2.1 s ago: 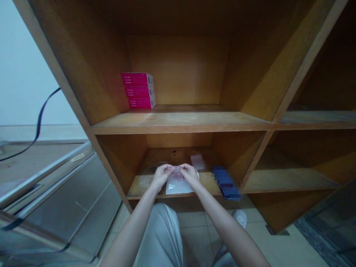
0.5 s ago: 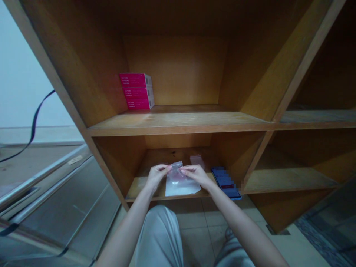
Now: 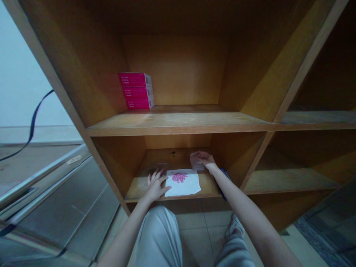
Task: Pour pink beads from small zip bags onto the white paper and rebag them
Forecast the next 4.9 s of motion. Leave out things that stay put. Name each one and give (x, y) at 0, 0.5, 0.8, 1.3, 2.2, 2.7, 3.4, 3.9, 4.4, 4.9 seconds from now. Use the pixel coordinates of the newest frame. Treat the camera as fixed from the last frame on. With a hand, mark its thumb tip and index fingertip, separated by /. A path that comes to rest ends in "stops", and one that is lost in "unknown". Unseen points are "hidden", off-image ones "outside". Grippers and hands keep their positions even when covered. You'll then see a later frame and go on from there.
clear zip bag for pink beads: (157, 168) (157, 168) (157, 168) (157, 168) (158, 169) (154, 164) (167, 172) (165, 173) (162, 174) (161, 174)
white paper sheet: (182, 183) (182, 183) (182, 183) (178, 184) (178, 184) (177, 189) stops
right hand: (197, 157)/(197, 153) (198, 160)/(197, 156) (190, 169)/(187, 165) (184, 177)/(181, 173) (187, 177)/(185, 172) (189, 175)/(185, 172) (178, 170)/(177, 170) (175, 171)/(175, 172) (170, 174)/(169, 175) (169, 174)/(168, 177)

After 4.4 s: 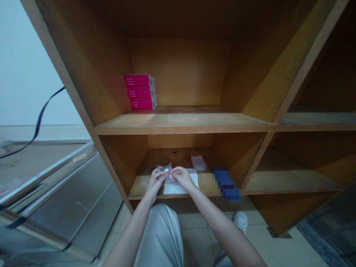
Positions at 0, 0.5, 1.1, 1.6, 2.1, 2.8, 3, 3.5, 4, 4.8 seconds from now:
left hand: (167, 174)/(168, 173) (169, 175)/(168, 175) (168, 174)/(168, 175) (167, 174)/(168, 175) (165, 174)/(166, 177) (164, 173)/(166, 175) (165, 173)/(166, 175) (161, 173)/(161, 168) (161, 175)/(159, 165) (167, 179)/(166, 166)

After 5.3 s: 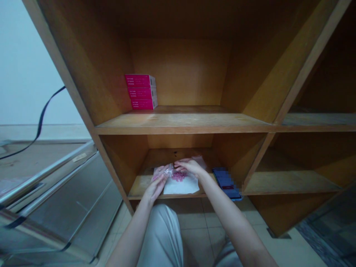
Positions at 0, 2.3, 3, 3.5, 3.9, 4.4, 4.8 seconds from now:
clear zip bag for pink beads: (163, 173) (179, 174) (180, 170) stops
left hand: (164, 175)/(163, 167) (180, 175)/(180, 168) (185, 175)/(186, 169) (185, 172)/(185, 169) stops
right hand: (177, 163)/(175, 164) (190, 168)/(184, 165) stops

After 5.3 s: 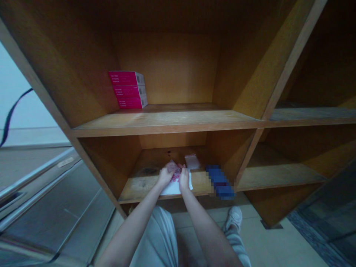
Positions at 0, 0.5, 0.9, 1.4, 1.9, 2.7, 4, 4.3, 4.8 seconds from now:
clear zip bag for pink beads: (173, 168) (172, 168) (173, 168) (169, 166) (159, 169) (161, 170) (165, 171) (165, 180) (164, 188)
left hand: (176, 170)/(177, 167) (175, 169)/(175, 165) (175, 171)/(177, 165) (173, 168)/(171, 164) (163, 169)/(159, 162) (155, 171)/(157, 166) (163, 182)/(160, 170) (157, 177)/(160, 171) (161, 178)/(162, 177)
right hand: (183, 168)/(178, 165) (183, 168)/(177, 164) (183, 168)/(178, 164) (183, 168)/(178, 165) (177, 167)/(175, 168) (170, 168)/(170, 167) (175, 165)/(174, 164) (172, 171)/(171, 170) (166, 176)/(165, 175)

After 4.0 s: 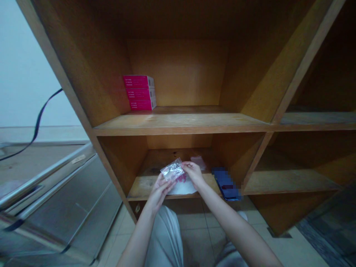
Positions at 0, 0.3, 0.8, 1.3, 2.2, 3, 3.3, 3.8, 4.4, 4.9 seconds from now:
clear zip bag for pink beads: (173, 171) (172, 180) (172, 187) stops
left hand: (171, 181)/(168, 170) (164, 176)/(167, 171) (169, 177)/(169, 177) (168, 177)/(169, 177) (168, 178)/(169, 177) (167, 178)/(167, 177) (168, 179)/(169, 178) (168, 179)/(168, 178) (168, 179)/(169, 179) (168, 179)/(170, 176)
right hand: (182, 166)/(182, 164) (179, 171)/(178, 170) (174, 176)/(172, 175) (174, 176)/(175, 177) (173, 176)/(173, 174) (175, 176)/(176, 179) (174, 178)/(174, 180) (171, 179)/(170, 179) (170, 178)/(170, 179) (171, 175)/(171, 179)

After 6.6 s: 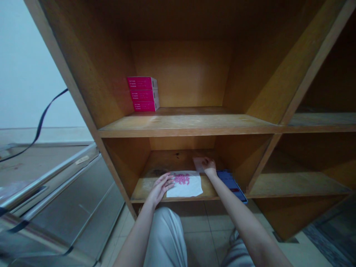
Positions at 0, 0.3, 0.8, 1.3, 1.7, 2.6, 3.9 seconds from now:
clear zip bag for pink beads: (200, 164) (200, 164) (200, 164) (200, 164) (200, 164) (200, 164) (197, 155)
right hand: (204, 162)/(202, 159) (207, 168)/(209, 161) (210, 172)/(213, 167) (211, 170)/(213, 165) (206, 176)/(207, 169) (196, 169)/(199, 159) (199, 157)/(197, 152)

